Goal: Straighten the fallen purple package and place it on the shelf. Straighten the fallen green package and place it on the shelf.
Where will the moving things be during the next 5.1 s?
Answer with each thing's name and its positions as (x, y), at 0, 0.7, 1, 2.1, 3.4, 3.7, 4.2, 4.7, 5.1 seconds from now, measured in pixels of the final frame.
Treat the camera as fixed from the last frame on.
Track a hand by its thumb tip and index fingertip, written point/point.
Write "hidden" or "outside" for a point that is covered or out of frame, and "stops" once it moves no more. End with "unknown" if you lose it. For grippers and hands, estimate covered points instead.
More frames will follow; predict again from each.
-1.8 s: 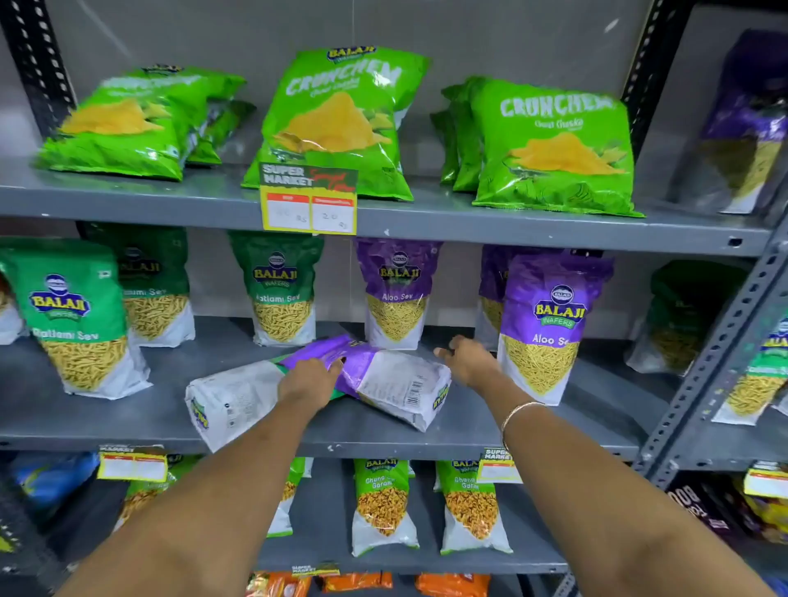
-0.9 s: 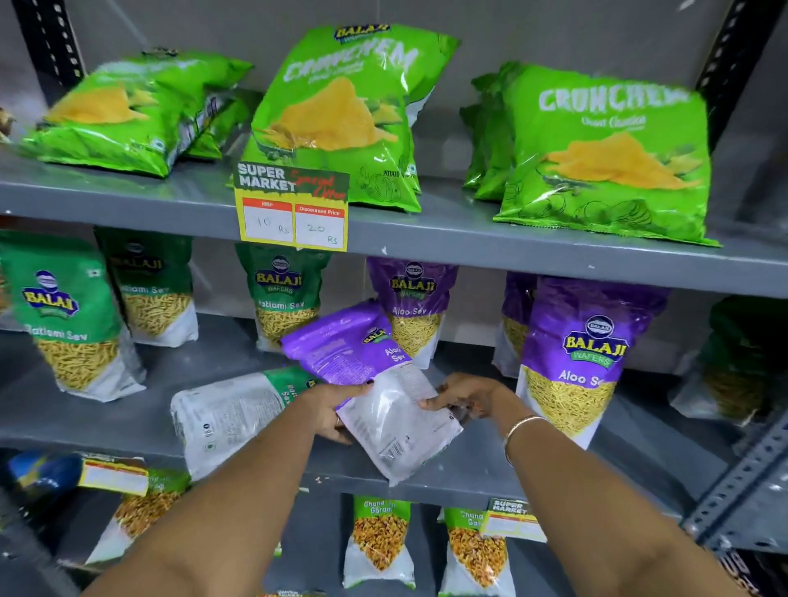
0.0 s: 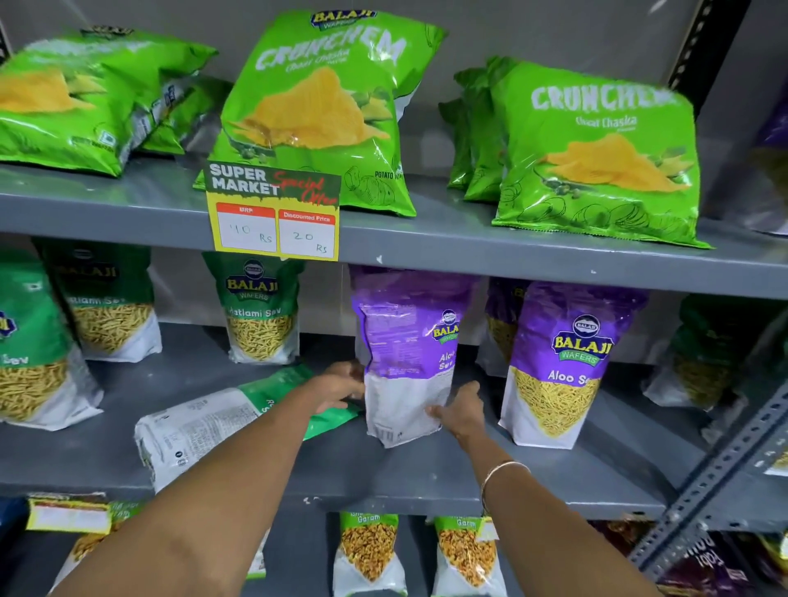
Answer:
purple Aloo Sev pouch: (409, 353) (413, 362) (415, 359) (429, 358) stops
green Ratlami Sev pouch: (225, 422) (225, 422) (225, 422) (223, 435) (217, 346) (220, 351) (233, 352) (235, 343) (229, 342)
left hand: (369, 395)/(377, 381) (412, 400)/(381, 367) (381, 401)/(365, 373) (200, 406)/(205, 415) (159, 407)/(183, 388) (182, 387)/(193, 356) (199, 399)/(207, 373) (208, 392)/(195, 374) (140, 399)/(109, 410)
right hand: (427, 410)/(455, 393) (411, 431)/(431, 391) (436, 418)/(436, 384) (256, 417)/(258, 437) (230, 370)/(266, 383) (223, 415)/(233, 385) (215, 415)/(259, 381) (226, 396)/(245, 365) (236, 418)/(260, 430)

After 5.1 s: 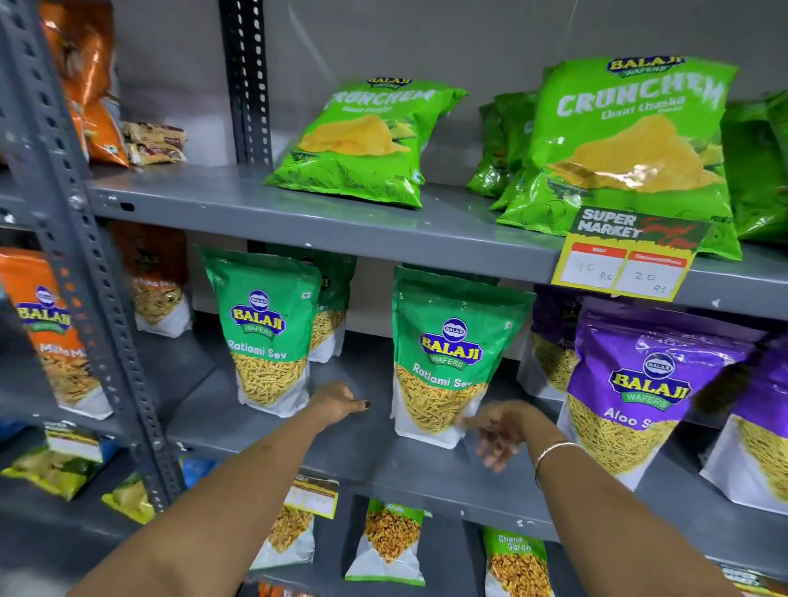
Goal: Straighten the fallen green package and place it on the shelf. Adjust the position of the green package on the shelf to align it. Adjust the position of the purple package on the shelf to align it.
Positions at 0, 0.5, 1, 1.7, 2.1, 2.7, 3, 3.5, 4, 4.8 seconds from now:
purple Aloo Sev pouch: (640, 396) (640, 396) (640, 396) (640, 396) (640, 396) (640, 396) (640, 396) (640, 396) (640, 396) (645, 426)
green Ratlami Sev pouch: (448, 356) (448, 356) (448, 356) (448, 356) (448, 356) (441, 374) (436, 386) (438, 389) (408, 384) (408, 384)
green Ratlami Sev pouch: (265, 331) (269, 330) (256, 350) (242, 358) stops
left hand: (361, 399)/(345, 407) (251, 385)/(240, 360) (230, 406)/(224, 384) (209, 456)/(200, 451) (379, 439)/(370, 426) (416, 452)/(393, 421) (408, 466)/(383, 438) (408, 476)/(371, 417) (569, 483)/(545, 414) (620, 506)/(583, 479)
right hand: (451, 430)/(470, 445) (270, 391)/(296, 374) (247, 408)/(282, 386) (275, 413)/(328, 404) (439, 431)/(490, 418) (432, 454)/(459, 420) (430, 473)/(459, 433) (432, 475)/(467, 436) (623, 482)/(665, 470) (649, 511)/(641, 468)

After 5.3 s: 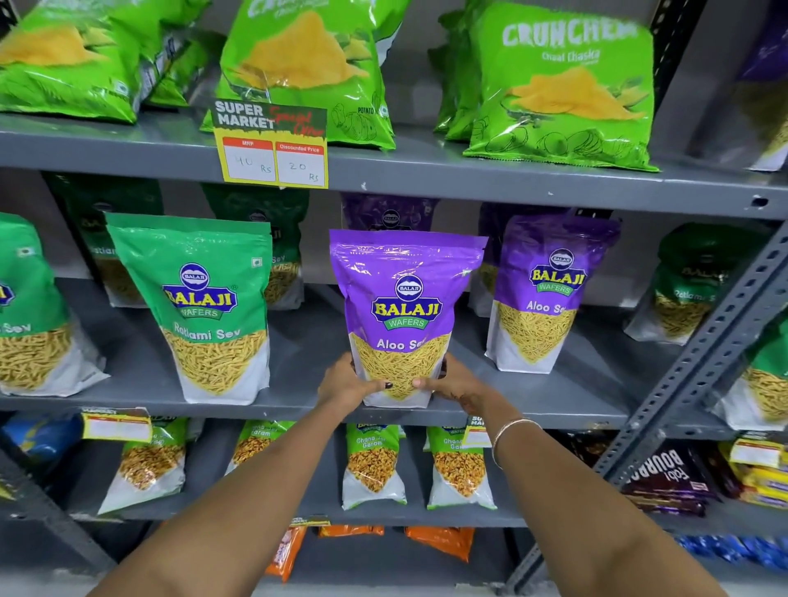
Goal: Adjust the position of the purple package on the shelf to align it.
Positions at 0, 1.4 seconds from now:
purple Aloo Sev pouch: (545, 293) (560, 318)
left hand: (389, 383)/(365, 365) (537, 378)/(522, 359)
right hand: (412, 387)/(421, 358) (570, 382)/(572, 357)

